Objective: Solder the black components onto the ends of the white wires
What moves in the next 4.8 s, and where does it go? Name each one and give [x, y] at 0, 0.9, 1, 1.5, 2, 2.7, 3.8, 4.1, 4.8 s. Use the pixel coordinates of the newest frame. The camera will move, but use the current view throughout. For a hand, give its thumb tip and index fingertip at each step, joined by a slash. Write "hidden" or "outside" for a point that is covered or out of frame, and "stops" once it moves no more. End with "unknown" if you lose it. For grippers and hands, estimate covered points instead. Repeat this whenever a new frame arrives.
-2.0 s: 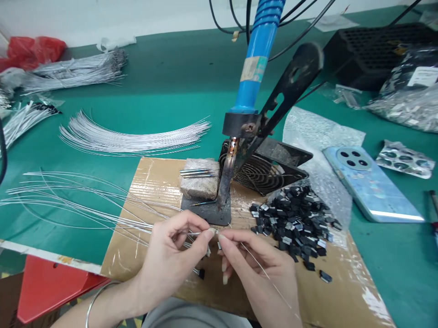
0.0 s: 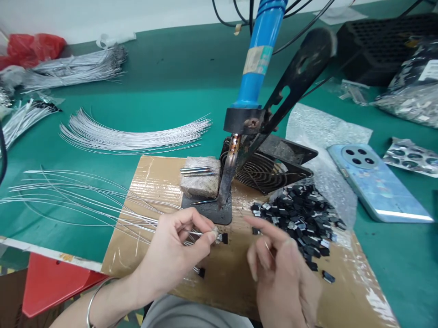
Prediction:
thin silver solder wire: [271, 253] [259, 275] [259, 275] [265, 266] [265, 260] stops
pair of white wires: [130, 217] [130, 210] [130, 209] [134, 204] [133, 201] [133, 200] stops
small black component: [224, 238] [222, 223] [221, 223] [223, 216] [221, 210] stops
left hand: [217, 233]/[211, 239] [214, 223]/[212, 229] [213, 222]/[211, 227] [215, 214]/[214, 220] [213, 208]/[213, 212] [212, 207]/[213, 212] [212, 209]/[213, 215] stops
right hand: [279, 237]/[245, 230] [242, 244]/[245, 263] [237, 245]/[244, 267] [243, 231]/[248, 255] [240, 226]/[246, 249] [240, 224]/[245, 248] [239, 221]/[245, 244] stops

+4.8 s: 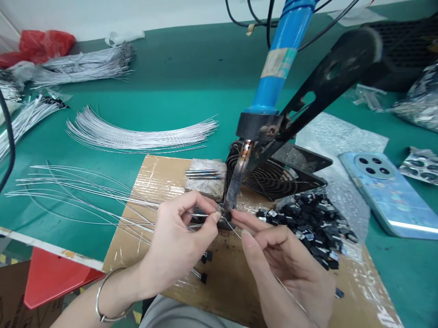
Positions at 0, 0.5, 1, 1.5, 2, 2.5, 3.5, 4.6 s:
right hand: [243, 229]/[250, 254] [245, 231]/[250, 254] [242, 230]/[250, 253] [242, 233]/[248, 256] [239, 232]/[245, 254] [239, 232]/[247, 253] [240, 231]/[246, 253] [236, 232]/[241, 250]

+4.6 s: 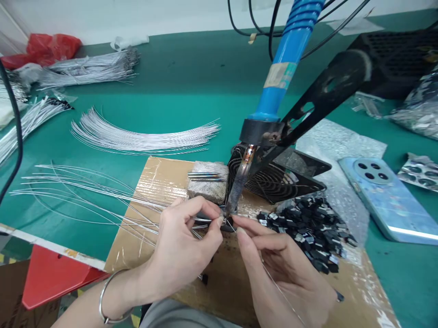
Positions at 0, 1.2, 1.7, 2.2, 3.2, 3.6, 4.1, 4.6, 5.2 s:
thin silver solder wire: [268, 274] hidden hidden [280, 290] [258, 283] [285, 266] [269, 284] [268, 276] [270, 276]
pair of white wires: hidden hidden [152, 145] [141, 215] [132, 216] [137, 218] [136, 222] stops
left hand: [216, 219]/[220, 226] [167, 156]/[170, 162] [155, 140]/[161, 138] [173, 242]/[168, 245] [210, 260]/[215, 264] [219, 248]/[214, 257] [224, 251]/[215, 259] [221, 249]/[214, 261] [214, 247]/[214, 260]
right hand: [238, 233]/[243, 251] [399, 285]/[322, 260] unknown

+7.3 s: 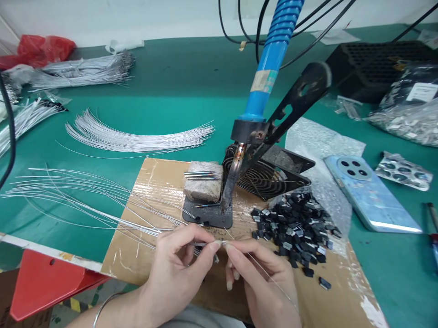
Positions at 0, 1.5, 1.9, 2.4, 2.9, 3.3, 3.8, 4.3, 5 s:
thin silver solder wire: [263, 269] [264, 263] [268, 278] [314, 299] [321, 306] [297, 276] [271, 270] [266, 269] [260, 266]
pair of white wires: [133, 225] [133, 225] [133, 224] [131, 226] [132, 224] [133, 223] [135, 219] [136, 217] [135, 212]
small black component: [255, 234] [255, 234] [255, 234] [255, 235] [260, 240] [246, 242] [224, 236] [223, 238] [224, 230]
left hand: [213, 241]/[216, 255] [213, 240]/[216, 253] [214, 238]/[216, 252] [210, 235]/[213, 238] [211, 233]/[213, 239] [211, 231]/[212, 239] [215, 235]/[216, 241] [216, 234]/[217, 242] [216, 227]/[214, 233]
right hand: [230, 246]/[224, 251] [231, 245]/[224, 252] [228, 244]/[222, 249] [261, 243]/[256, 232] [265, 243]/[266, 245] [247, 237]/[246, 238] [229, 232]/[224, 230] [227, 235]/[221, 233] [251, 239]/[241, 238]

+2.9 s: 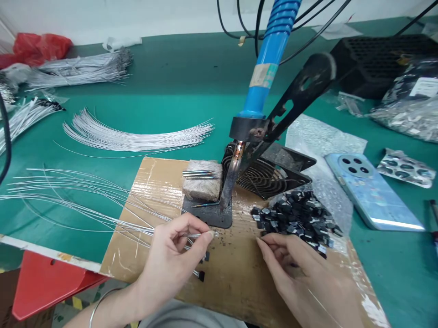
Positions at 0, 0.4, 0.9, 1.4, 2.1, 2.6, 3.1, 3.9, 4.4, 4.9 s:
thin silver solder wire: [322, 306] [297, 277] [271, 270] [266, 269] [260, 266] [261, 271] [270, 261] stops
pair of white wires: [130, 225] [131, 223] [132, 220] [134, 218] [132, 213] [133, 208] [136, 203] stops
small black component: [259, 239] [245, 242] [224, 236] [222, 237] [224, 229] [224, 220] [224, 212] stops
left hand: [210, 233]/[212, 239] [210, 231]/[211, 238] [214, 235]/[215, 241] [215, 234]/[216, 242] [215, 227]/[213, 233] [216, 219]/[212, 225] [217, 212]/[216, 216] stops
right hand: [264, 242]/[266, 244] [247, 236]/[245, 237] [228, 231]/[223, 230] [226, 235]/[220, 233] [251, 238]/[241, 238] [236, 239]/[242, 258] [244, 221]/[250, 247] [241, 225]/[248, 249] stops

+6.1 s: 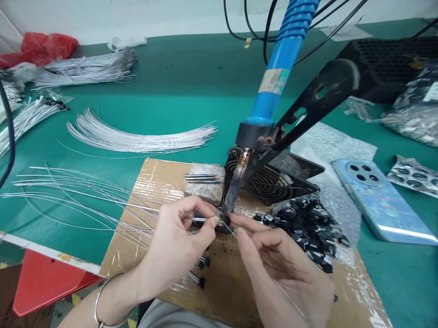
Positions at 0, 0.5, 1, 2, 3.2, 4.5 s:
right hand: [240, 231]/[248, 256] [240, 234]/[244, 257] [237, 235]/[243, 256] [240, 239]/[243, 255] [237, 243]/[237, 253] [239, 234]/[243, 252]

